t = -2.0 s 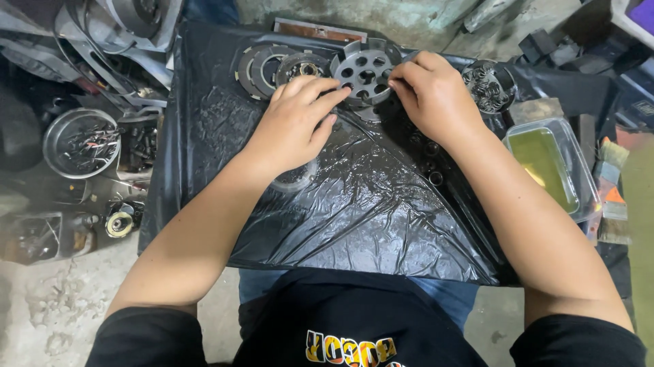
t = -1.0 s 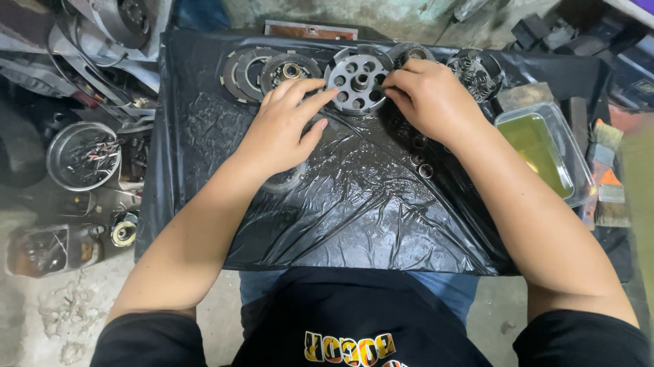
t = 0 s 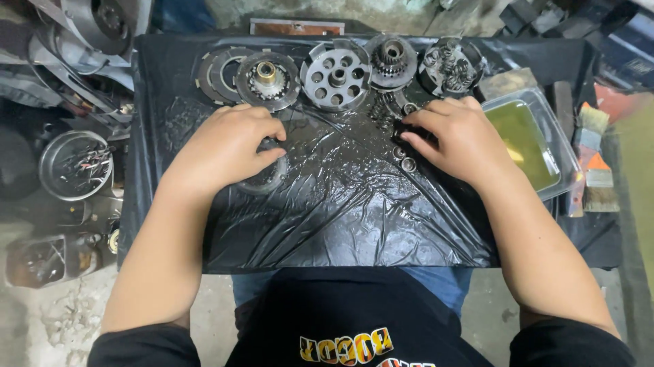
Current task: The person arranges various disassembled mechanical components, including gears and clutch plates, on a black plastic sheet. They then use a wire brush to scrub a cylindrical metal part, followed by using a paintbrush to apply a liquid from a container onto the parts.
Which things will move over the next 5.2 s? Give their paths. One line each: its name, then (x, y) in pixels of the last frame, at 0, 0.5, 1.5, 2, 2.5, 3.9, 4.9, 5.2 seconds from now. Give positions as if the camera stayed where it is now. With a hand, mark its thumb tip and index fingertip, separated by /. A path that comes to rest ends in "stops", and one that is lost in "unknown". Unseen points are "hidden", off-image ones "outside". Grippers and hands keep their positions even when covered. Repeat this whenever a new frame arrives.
toothed steel clutch ring: (262, 168) (262, 168) (262, 168) (262, 168) (262, 168) (249, 142) (237, 103) (239, 99)
left hand: (276, 154)/(277, 143) (279, 185)/(274, 145) (268, 179)/(243, 145) (252, 148)/(247, 143) (252, 144)/(248, 145) (245, 145)/(236, 131) (230, 99)/(215, 86) (231, 93)/(219, 77)

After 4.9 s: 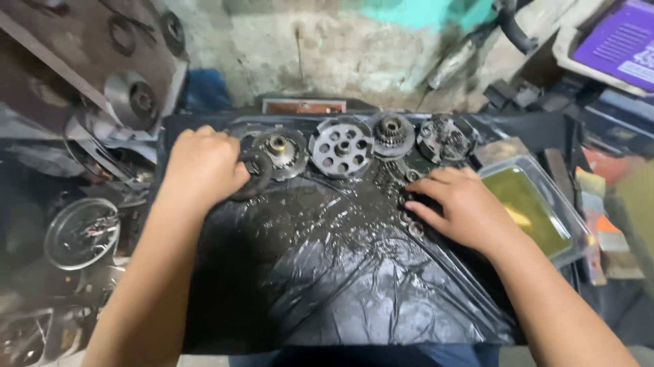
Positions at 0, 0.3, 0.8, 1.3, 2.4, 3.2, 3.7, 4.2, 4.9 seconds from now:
small cylindrical metal part: hidden hidden hidden (405, 200) (405, 200) (404, 198) (406, 201) (397, 207) (388, 224)
left hand: (242, 169)/(229, 158) (244, 165)/(234, 151) (240, 158)/(235, 145) (238, 159)/(235, 144) (239, 155)/(238, 145) (239, 155)/(239, 146) (267, 153)/(273, 142) (381, 227)/(389, 204) (385, 230)/(388, 218)
right hand: (410, 208)/(412, 194) (411, 208)/(410, 193) (412, 207)/(412, 195) (414, 203)/(414, 189) (415, 207)/(411, 193) (411, 207)/(412, 200) (410, 201)/(412, 197) (405, 205)/(402, 208) (395, 216)/(393, 219)

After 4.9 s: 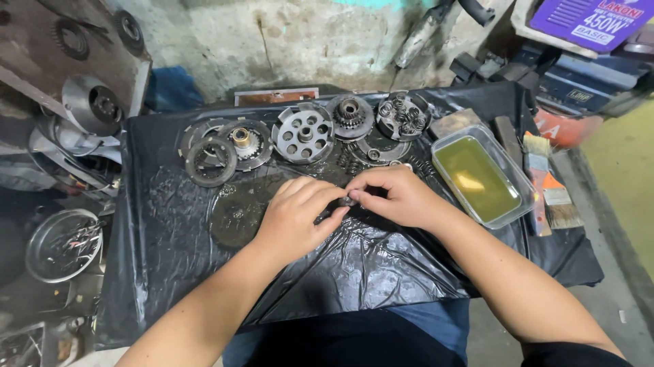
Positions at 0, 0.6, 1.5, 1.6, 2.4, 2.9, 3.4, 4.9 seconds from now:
paintbrush with worn red-orange handle: (538, 178) (538, 178) (538, 178) (538, 178) (548, 165) (537, 162) (528, 161) (563, 172)
right hand: (352, 193)/(350, 196) (354, 195)/(349, 193) (522, 227)/(545, 216) (528, 225)/(541, 219) (584, 152)/(592, 173) (534, 150)/(533, 154) (531, 151)/(527, 156) (582, 152)/(567, 173)

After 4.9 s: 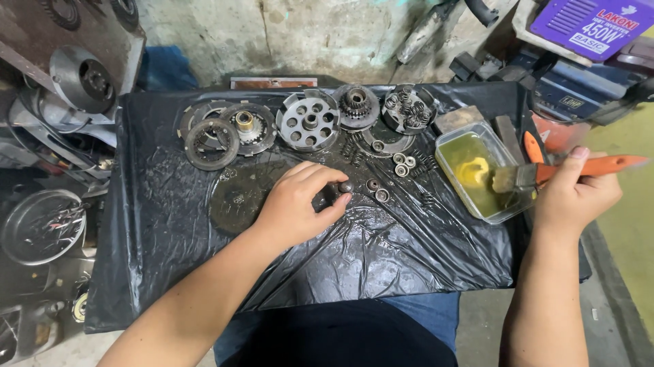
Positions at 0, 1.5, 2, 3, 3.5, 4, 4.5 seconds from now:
paintbrush with worn red-orange handle: (562, 171) (541, 159) (520, 153) (533, 175) (531, 159) (503, 155) (456, 143)
right hand: (582, 152)/(566, 172) (546, 142)/(539, 154) (522, 148)/(520, 145) (554, 158)/(543, 168) (568, 149)/(560, 153) (532, 143)/(557, 141) (545, 152)/(537, 143)

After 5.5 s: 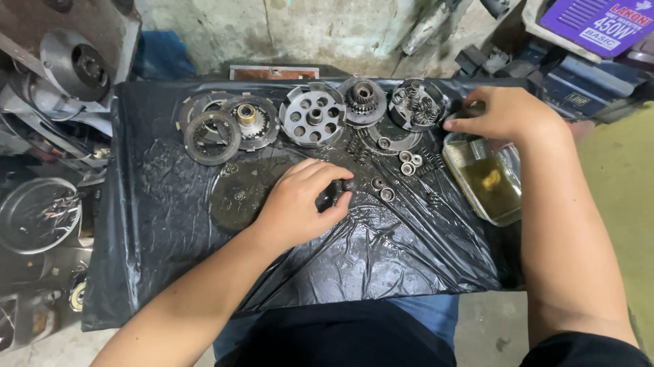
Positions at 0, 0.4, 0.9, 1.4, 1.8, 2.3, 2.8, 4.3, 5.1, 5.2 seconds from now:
small cylindrical metal part: (348, 185) (347, 187) (347, 187) (345, 185) (346, 184) (345, 183) (350, 187) (347, 184) (336, 167) (334, 168)
wooden block wire brush: (467, 113) (463, 110) (494, 87) (422, 137) (399, 146) (475, 97) (600, 46) (477, 80) (393, 145) (393, 139)
left hand: (346, 194)/(349, 178) (348, 195)/(349, 180) (346, 195)/(349, 181) (346, 193)/(350, 177) (347, 193)/(349, 177) (347, 192)/(349, 176) (351, 194)/(353, 179) (349, 194)/(352, 177) (336, 179)/(337, 158) (336, 178)/(337, 157)
right hand: (445, 125)/(466, 106) (440, 128)/(463, 105) (523, 64)/(479, 74) (465, 97)/(392, 127) (434, 120)/(368, 125) (506, 109)/(481, 74) (534, 82)/(534, 42) (503, 74)/(471, 74) (424, 143)/(395, 122) (422, 142)/(401, 115)

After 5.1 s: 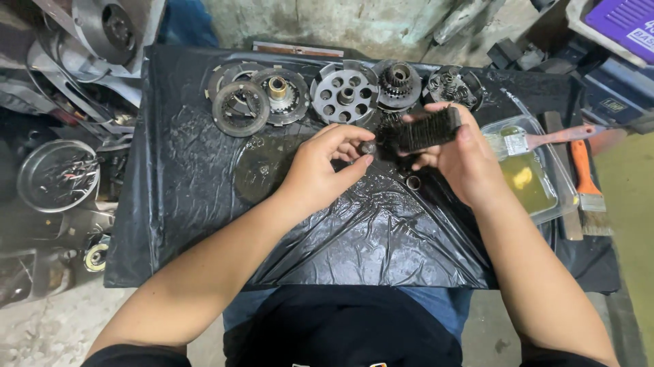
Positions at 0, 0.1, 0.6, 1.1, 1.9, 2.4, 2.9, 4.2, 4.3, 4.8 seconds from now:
wooden block wire brush: (426, 131) (427, 125) (428, 125) (412, 133) (439, 119) (405, 147) (396, 158) (435, 119) (434, 119) (423, 129)
left hand: (366, 160)/(370, 138) (366, 160)/(370, 137) (364, 155)/(372, 135) (365, 150)/(376, 135) (367, 158)/(372, 140) (372, 162)/(376, 136) (376, 169)/(379, 136) (361, 147)/(360, 122) (364, 148)/(361, 119) (368, 154)/(368, 133)
right hand: (464, 129)/(432, 107) (461, 129)/(440, 100) (459, 126)/(440, 91) (418, 152)/(420, 107) (465, 135)/(439, 97) (397, 184)/(410, 118) (385, 202)/(409, 133) (430, 143)/(456, 97) (428, 146)/(455, 98) (410, 164)/(439, 109)

